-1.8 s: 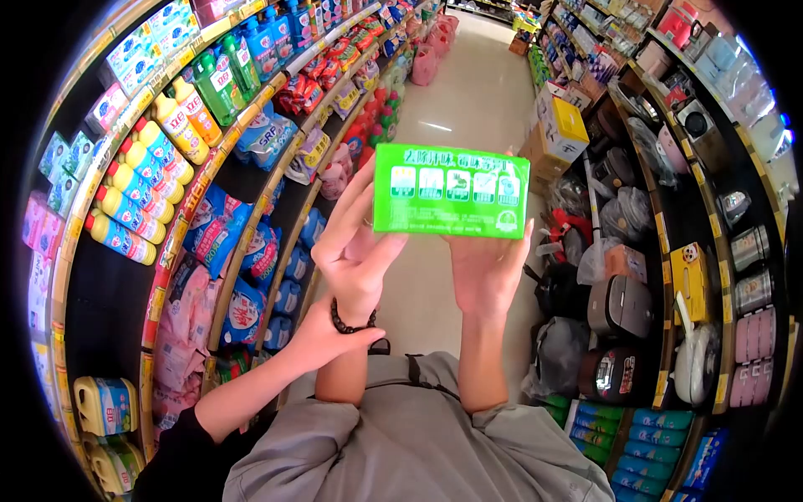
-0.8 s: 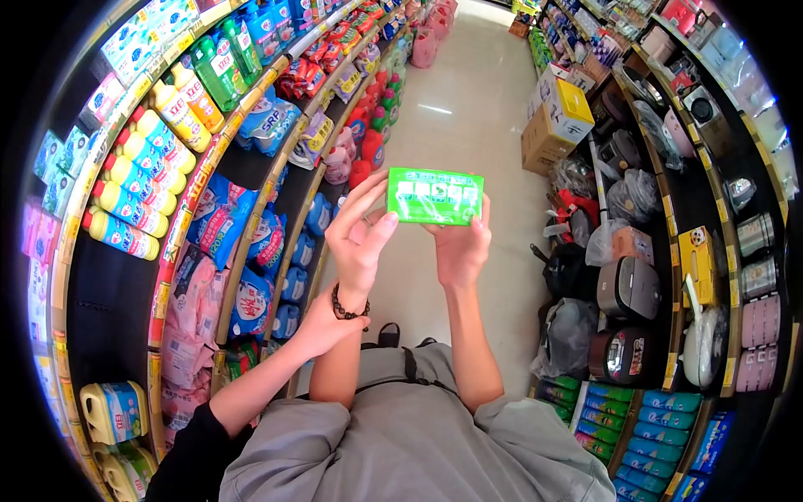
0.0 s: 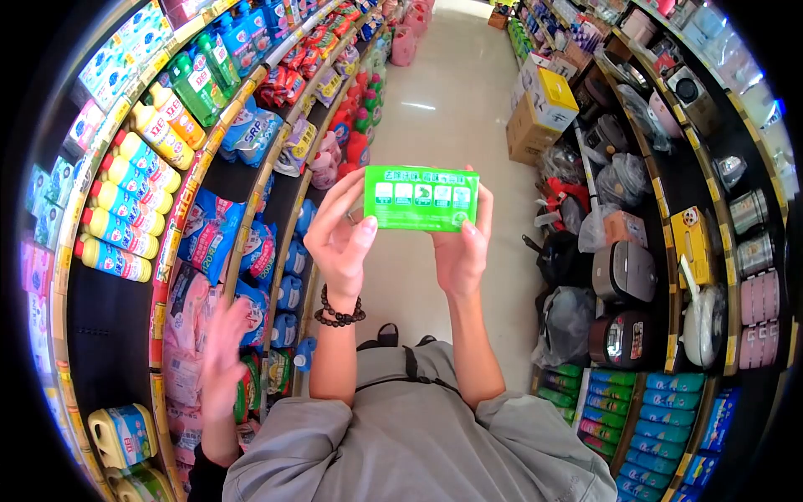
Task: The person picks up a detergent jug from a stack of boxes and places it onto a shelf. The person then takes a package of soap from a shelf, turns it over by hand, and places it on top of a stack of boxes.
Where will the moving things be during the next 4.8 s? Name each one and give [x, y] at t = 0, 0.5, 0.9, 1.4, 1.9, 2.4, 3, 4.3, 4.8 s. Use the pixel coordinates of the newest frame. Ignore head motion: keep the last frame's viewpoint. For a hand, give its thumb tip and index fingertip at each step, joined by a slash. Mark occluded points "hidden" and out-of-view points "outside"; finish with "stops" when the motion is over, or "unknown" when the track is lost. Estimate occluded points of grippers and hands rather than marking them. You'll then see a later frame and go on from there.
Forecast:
green soap package: [422, 200] [401, 197] [404, 196] [415, 200] [413, 212] [428, 238] [495, 333] [264, 420] [225, 460]
left hand: [372, 219]/[360, 177] [351, 219]/[344, 179] [350, 214]/[347, 173] [363, 219]/[360, 178] [365, 234]/[358, 190] [377, 264]/[370, 216] [452, 363]/[442, 329] [240, 435]/[220, 410] [208, 473]/[188, 454]
right hand: [465, 219]/[466, 170] [439, 218]/[448, 172] [442, 220]/[449, 176] [454, 222]/[464, 175] [453, 235]/[465, 185] [470, 260]/[478, 205] [530, 345]/[530, 295] [304, 443]/[304, 387] [265, 477]/[252, 433]

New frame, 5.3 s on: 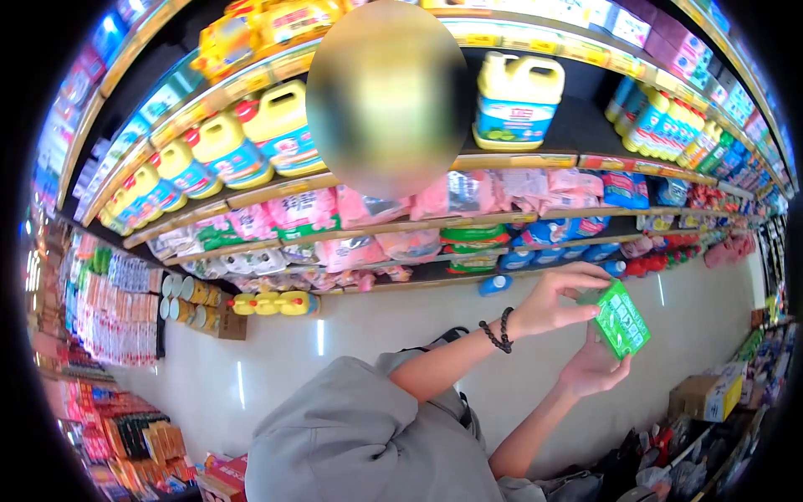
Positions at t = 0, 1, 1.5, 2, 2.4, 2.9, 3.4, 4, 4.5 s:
green soap package: [621, 320] [208, 286] [121, 340] [98, 361] [96, 379] [89, 391] [90, 392] [85, 393] [83, 403]
left hand: [594, 312]/[609, 284] [189, 306]/[180, 280] [122, 360]/[114, 351] [100, 377]/[97, 376] [99, 391]/[96, 393] [91, 401]/[90, 402] [92, 400]/[92, 402] [85, 399]/[84, 401] [83, 408]/[83, 410]
right hand: [633, 356]/[634, 323] [231, 307]/[245, 268] [125, 333]/[126, 314] [98, 349]/[97, 342] [94, 369]/[94, 365] [87, 382]/[88, 381] [89, 385]/[89, 384] [84, 387]/[85, 387] [82, 398]/[82, 397]

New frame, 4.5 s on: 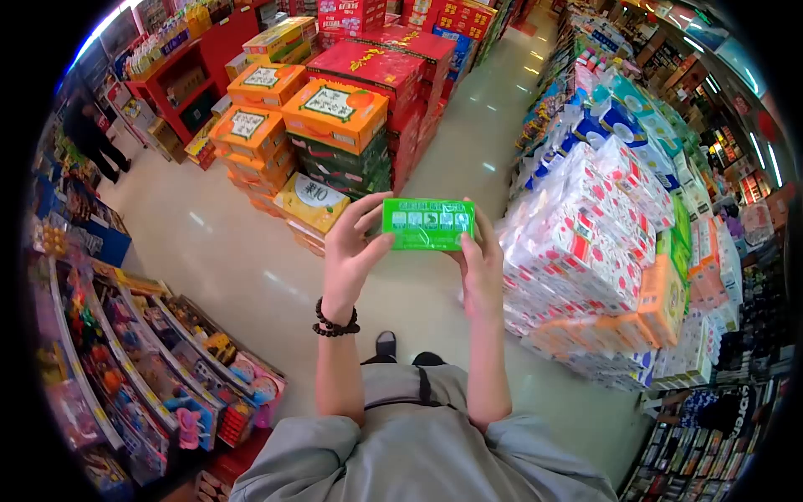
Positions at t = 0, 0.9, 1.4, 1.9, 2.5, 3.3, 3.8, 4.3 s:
green soap package: [429, 225] [440, 34] [396, 28] [366, 45] [353, 57] [345, 62] [342, 63] [360, 52]
left hand: [391, 241]/[387, 199] [428, 67]/[422, 45] [390, 50]/[385, 34] [367, 55]/[355, 46] [361, 52]/[354, 40] [355, 56]/[351, 44] [352, 56]/[350, 43] [375, 38]/[372, 29]
right hand: [459, 235]/[466, 205] [449, 70]/[446, 48] [405, 54]/[400, 39] [381, 50]/[381, 42] [424, 34]/[423, 34] [433, 34]/[430, 35] [426, 30]/[422, 31] [427, 33]/[424, 34]

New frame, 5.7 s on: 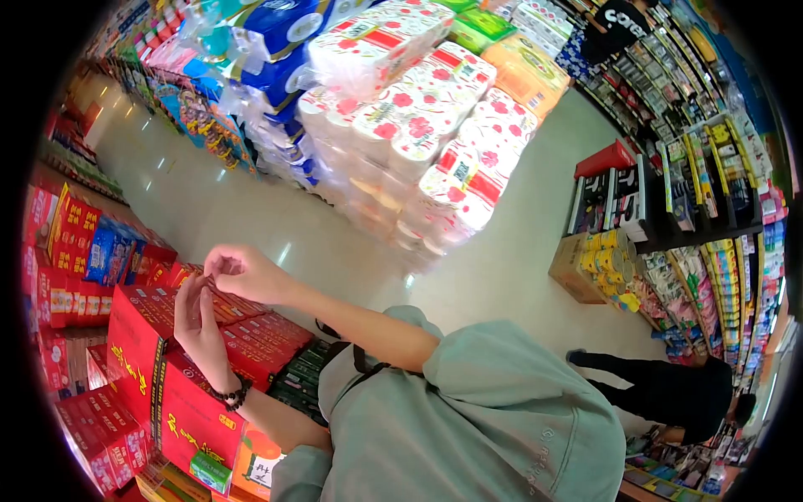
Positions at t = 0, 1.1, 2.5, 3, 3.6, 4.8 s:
left hand: [202, 292]/[193, 275] [642, 234]/[643, 230] [709, 272]/[709, 270] [716, 273]/[716, 271] [719, 286]/[719, 285] [727, 303]/[727, 302]
right hand: [217, 282]/[211, 276] [638, 244]/[637, 240] [706, 282]/[706, 281] [715, 278]/[715, 276] [717, 289]/[718, 288] [727, 303]/[727, 302]

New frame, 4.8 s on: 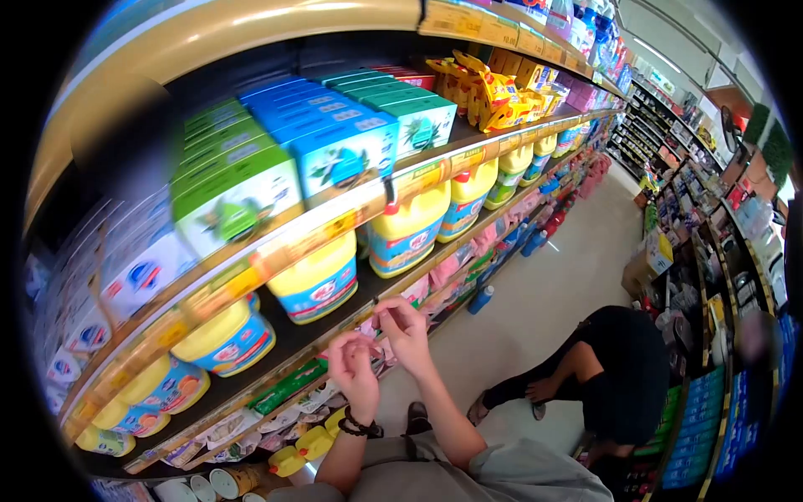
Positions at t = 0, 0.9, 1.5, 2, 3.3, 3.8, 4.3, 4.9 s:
left hand: [361, 343]/[360, 336] [558, 208]/[552, 194] [596, 178]/[593, 170] [627, 194]/[628, 189] [620, 125]/[620, 124] [613, 108]/[613, 104] [612, 115]/[613, 111] [611, 108]/[614, 102]
right hand: [380, 313]/[376, 310] [570, 199]/[571, 198] [603, 174]/[604, 174] [632, 189]/[633, 188] [624, 138]/[621, 135] [618, 117]/[612, 113] stops

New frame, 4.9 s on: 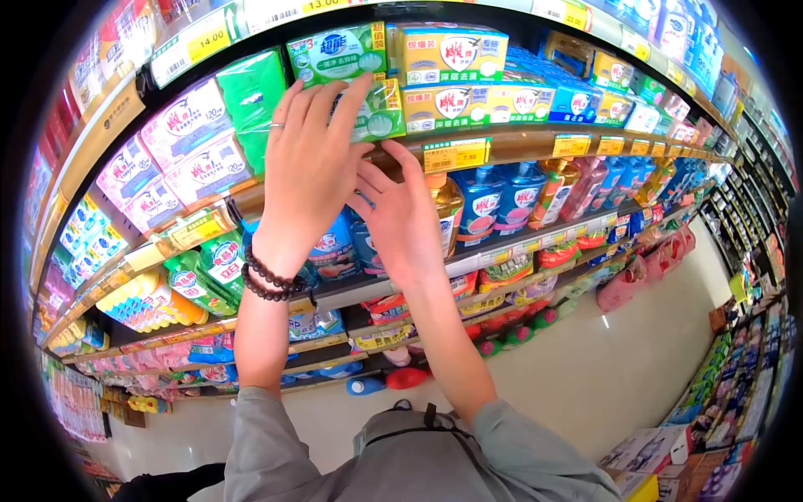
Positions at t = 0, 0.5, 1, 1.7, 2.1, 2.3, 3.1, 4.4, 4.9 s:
green soap package: [355, 113] [349, 182] [380, 282] [366, 349] [383, 344] [387, 355] [397, 339] outside outside
left hand: [362, 138]/[368, 79] [354, 233]/[289, 156] [275, 282]/[306, 248] [288, 367]/[290, 310] [318, 392]/[294, 299] [337, 407]/[281, 308] [356, 372]/[324, 290] outside outside
right hand: [413, 156]/[381, 137] [373, 229]/[395, 148] [392, 347]/[423, 231] [381, 376]/[395, 299] [392, 350]/[384, 309] [376, 391]/[375, 333] [414, 392]/[445, 297] outside unknown

